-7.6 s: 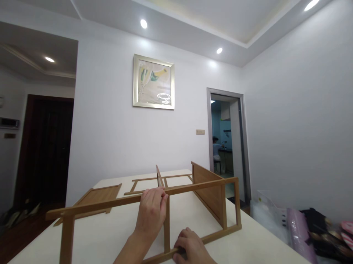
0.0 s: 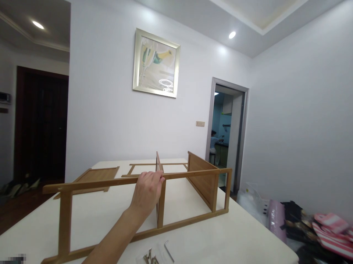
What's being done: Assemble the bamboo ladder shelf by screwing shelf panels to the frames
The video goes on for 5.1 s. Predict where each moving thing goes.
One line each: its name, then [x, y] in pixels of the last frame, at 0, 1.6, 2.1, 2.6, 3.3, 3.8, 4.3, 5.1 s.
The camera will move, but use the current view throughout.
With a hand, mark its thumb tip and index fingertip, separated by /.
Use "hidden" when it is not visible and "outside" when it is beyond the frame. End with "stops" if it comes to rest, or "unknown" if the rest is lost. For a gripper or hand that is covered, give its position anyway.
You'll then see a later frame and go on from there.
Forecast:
left hand: [161, 177]/[164, 176] [159, 178]/[163, 175] [162, 189]/[169, 190] [151, 226]/[156, 219] [154, 231]/[156, 220] [159, 229]/[157, 213] [153, 232]/[159, 219] [152, 230]/[157, 218]

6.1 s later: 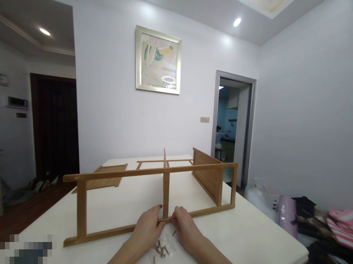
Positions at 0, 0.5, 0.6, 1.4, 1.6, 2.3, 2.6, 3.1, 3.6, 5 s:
bamboo ladder frame with attached shelf panels: [166, 195] [168, 188] [167, 187] [168, 181] [168, 181] [163, 174] [163, 170] stops
left hand: [160, 222]/[162, 207] [174, 216]/[170, 230] [171, 210]/[171, 224] [161, 201]/[164, 198] [162, 202]/[164, 198] [155, 195]/[160, 194] [153, 192]/[159, 191] [154, 193]/[160, 191] [155, 192]/[163, 191] [155, 193]/[161, 189]
right hand: [179, 220]/[174, 221] [180, 211]/[176, 215] [180, 210]/[177, 214] [180, 207]/[178, 212] [180, 208]/[178, 212] [180, 209]/[177, 211] [178, 214]/[173, 214] stops

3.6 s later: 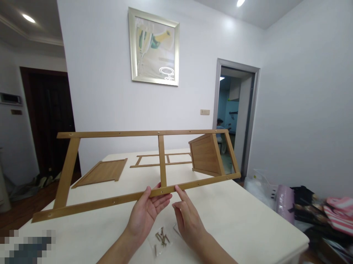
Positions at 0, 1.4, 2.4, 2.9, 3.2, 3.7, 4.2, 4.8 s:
bamboo ladder frame with attached shelf panels: [162, 161] [162, 162] [160, 164] [158, 166] [157, 166] [158, 165] [160, 165] [163, 168]
left hand: [153, 185]/[162, 184] [154, 186]/[160, 182] [153, 187]/[164, 189] [158, 190]/[160, 191] [157, 190]/[159, 191] [156, 189]/[157, 190] [158, 190]/[159, 192] [160, 192]/[163, 192]
right hand: [178, 207]/[172, 208] [178, 206]/[173, 207] [177, 207]/[173, 208] [176, 207]/[172, 208] [176, 207]/[171, 209] [176, 207]/[173, 210] [169, 191]/[170, 192] [167, 187]/[168, 190]

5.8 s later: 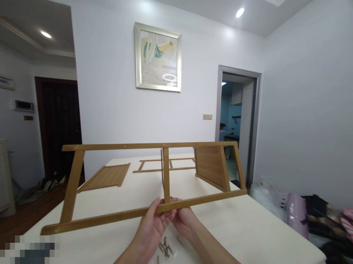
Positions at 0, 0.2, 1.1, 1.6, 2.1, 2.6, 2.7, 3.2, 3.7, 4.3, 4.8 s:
small metal screw: hidden hidden [174, 217] [175, 217] [175, 218] [174, 220] [174, 221] [175, 218] [170, 210] [166, 212] [164, 210]
right hand: [169, 199]/[169, 199] [169, 200]/[169, 200] [173, 218]/[175, 221] [180, 221]/[175, 218] [180, 220]/[175, 217] [180, 223]/[174, 219] [180, 222]/[174, 219] [181, 220]/[175, 216] [173, 211]/[170, 210] [170, 214]/[165, 217] [169, 215]/[163, 217]

